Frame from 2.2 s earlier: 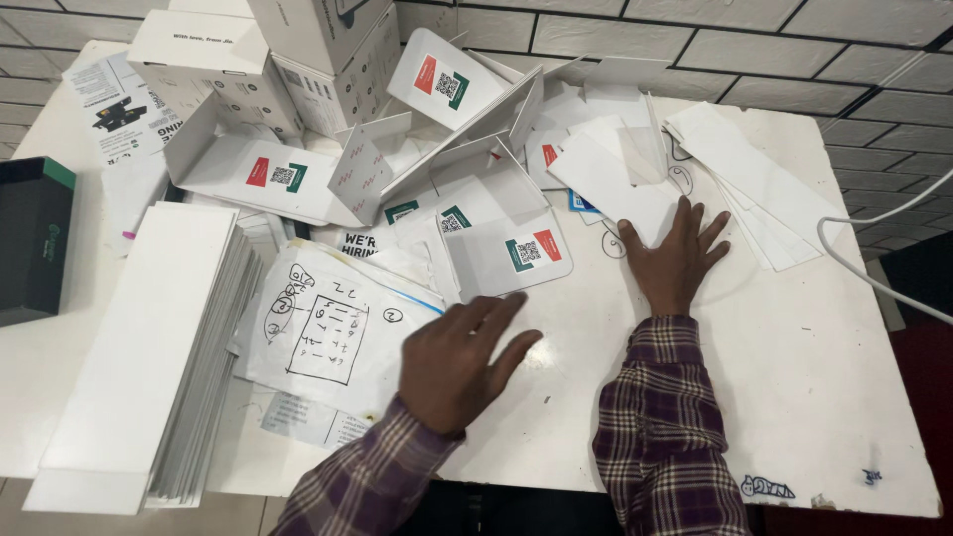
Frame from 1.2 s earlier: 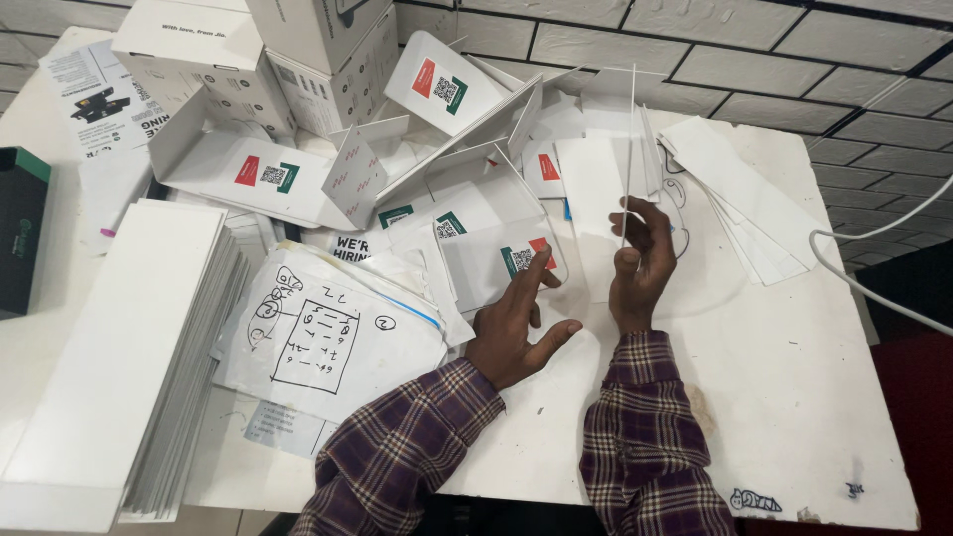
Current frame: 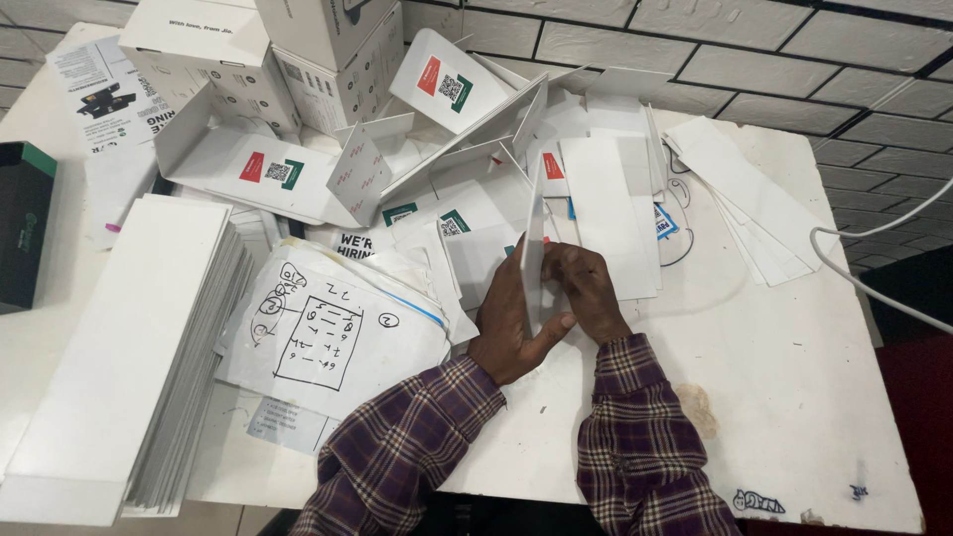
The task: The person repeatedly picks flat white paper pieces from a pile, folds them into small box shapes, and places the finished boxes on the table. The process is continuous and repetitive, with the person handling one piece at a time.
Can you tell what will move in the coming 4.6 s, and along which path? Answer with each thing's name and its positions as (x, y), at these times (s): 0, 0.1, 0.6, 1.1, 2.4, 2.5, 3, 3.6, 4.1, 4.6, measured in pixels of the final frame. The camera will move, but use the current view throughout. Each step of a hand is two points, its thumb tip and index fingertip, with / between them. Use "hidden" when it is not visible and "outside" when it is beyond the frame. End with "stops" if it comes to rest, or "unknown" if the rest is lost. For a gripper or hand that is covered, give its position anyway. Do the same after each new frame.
flat white card strip: (533, 256) (560, 267) (595, 315) (626, 335) (111, 324) (118, 322) (125, 318) (129, 318) (137, 338) (137, 338)
left hand: (572, 320)/(539, 243) (579, 334)/(546, 249) (589, 384)/(566, 286) (559, 434)/(549, 306) (213, 342)/(94, 303) (215, 346)/(94, 308) (213, 346)/(95, 301) (205, 351)/(95, 299) (205, 348)/(85, 306) (463, 345)/(437, 284)
right hand: (572, 251)/(538, 260) (565, 255)/(535, 257) (575, 253)/(535, 269) (542, 257)/(524, 270) (492, 281)/(498, 281) (492, 282)/(498, 281) (493, 283)/(498, 281) (502, 276)/(506, 275) (508, 268)/(512, 265) (525, 256)/(529, 257)

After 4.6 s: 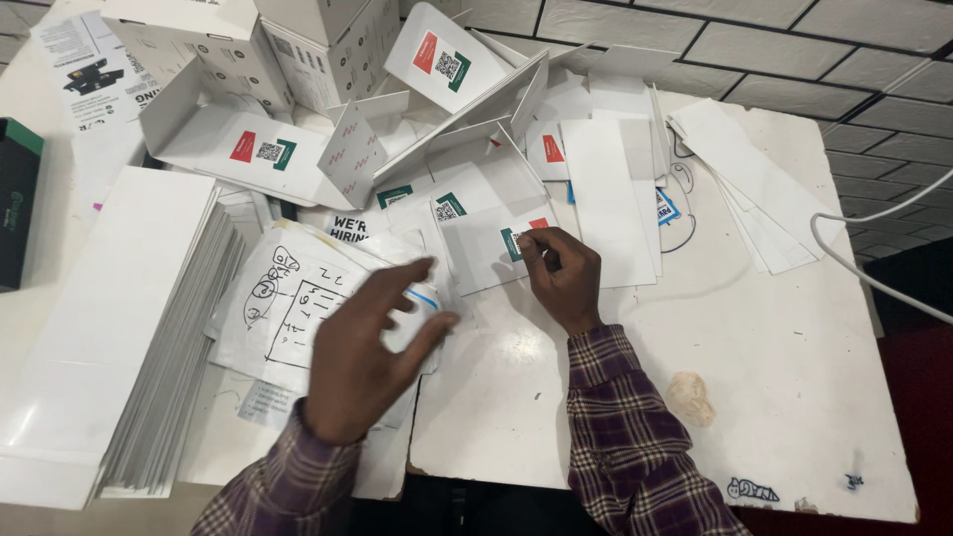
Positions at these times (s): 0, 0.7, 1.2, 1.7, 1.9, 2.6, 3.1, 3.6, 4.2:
flat white card strip: (602, 201) (602, 201) (599, 187) (588, 177) (591, 159) (477, 248) (490, 268) (486, 266) (482, 277)
left hand: (455, 325)/(429, 263) (519, 315)/(529, 275) (520, 316)/(532, 281) (523, 315)/(531, 276) (525, 314)/(525, 262) (537, 342)/(473, 230) (537, 344)/(485, 246) (535, 349)/(464, 233) (532, 365)/(488, 249)
right hand: (520, 237)/(525, 239) (550, 226)/(555, 221) (572, 230)/(599, 204) (573, 224)/(607, 196) (579, 219)/(611, 194) (561, 328)/(531, 272) (541, 323)/(525, 277) (533, 320)/(511, 269) (554, 247)/(518, 241)

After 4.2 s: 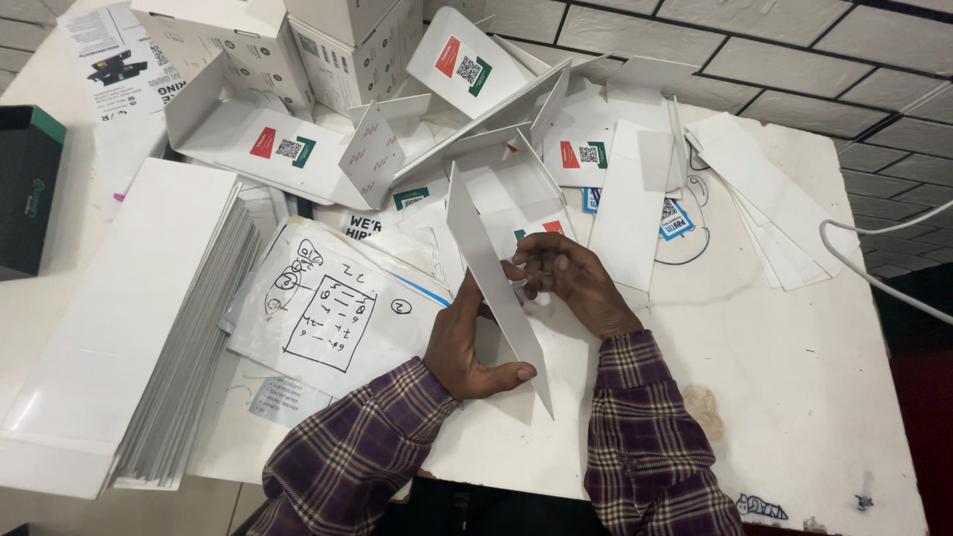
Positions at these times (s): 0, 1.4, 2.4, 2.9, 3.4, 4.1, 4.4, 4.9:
flat white card strip: (496, 286) (110, 280) (125, 276) (126, 278) (110, 318) stops
flat white card strip: (630, 210) (630, 210) (630, 210) (630, 210) (626, 194) (639, 149) (525, 198) (424, 237)
left hand: (538, 374)/(495, 253) (174, 313)/(80, 290) (161, 315)/(88, 300) (168, 313)/(86, 295) (333, 340)/(296, 311) (505, 360)/(489, 299) (489, 365)/(450, 279) (464, 376)/(444, 283)
right hand: (561, 254)/(523, 245) (532, 248)/(514, 237) (533, 249)/(514, 236) (590, 226)/(605, 200) (571, 234)/(622, 204) (574, 247)/(596, 192) (519, 320)/(526, 240) (479, 371)/(458, 300)

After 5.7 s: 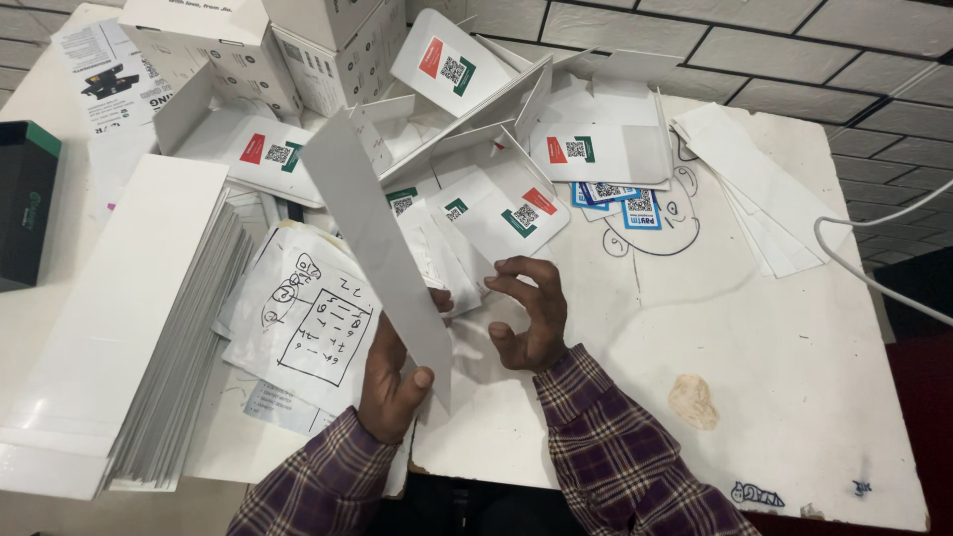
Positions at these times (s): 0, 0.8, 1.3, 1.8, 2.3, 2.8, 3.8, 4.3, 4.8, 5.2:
flat white card strip: (381, 250) (117, 279) (131, 289) (131, 289) (119, 293) (114, 297) (117, 298) (116, 296) (112, 299) (112, 310)
left hand: (433, 368)/(430, 291) (152, 351)/(71, 330) (163, 343)/(84, 324) (154, 362)/(56, 338) (143, 380)/(37, 383) (136, 389)/(30, 393) (137, 390)/(38, 394) (138, 389)/(42, 393) (133, 396)/(33, 399) (133, 405)/(29, 408)
right hand: (493, 321)/(497, 277) (487, 270)/(488, 246) (487, 272)/(488, 246) (482, 274)/(482, 250) (477, 278)/(479, 252) (470, 280)/(473, 251) (553, 230)/(576, 207) (513, 253)/(513, 219) (493, 286)/(492, 235) (483, 287)/(475, 243)

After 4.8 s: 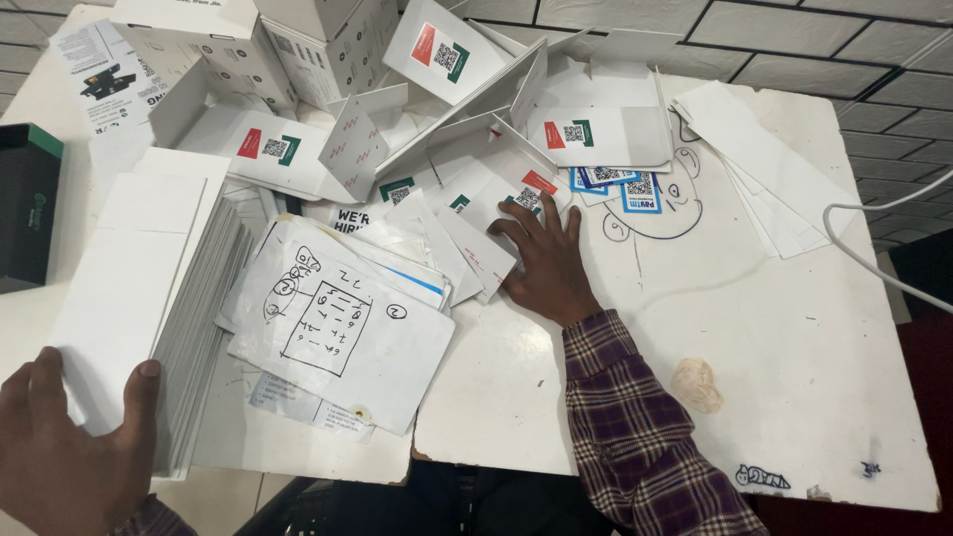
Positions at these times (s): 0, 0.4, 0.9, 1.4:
folded white card with QR code: (500, 203) (500, 204) (502, 209) (539, 248)
right hand: (495, 277)/(493, 226) (485, 278)/(476, 234) (469, 282)/(463, 238) (484, 273)/(487, 238)

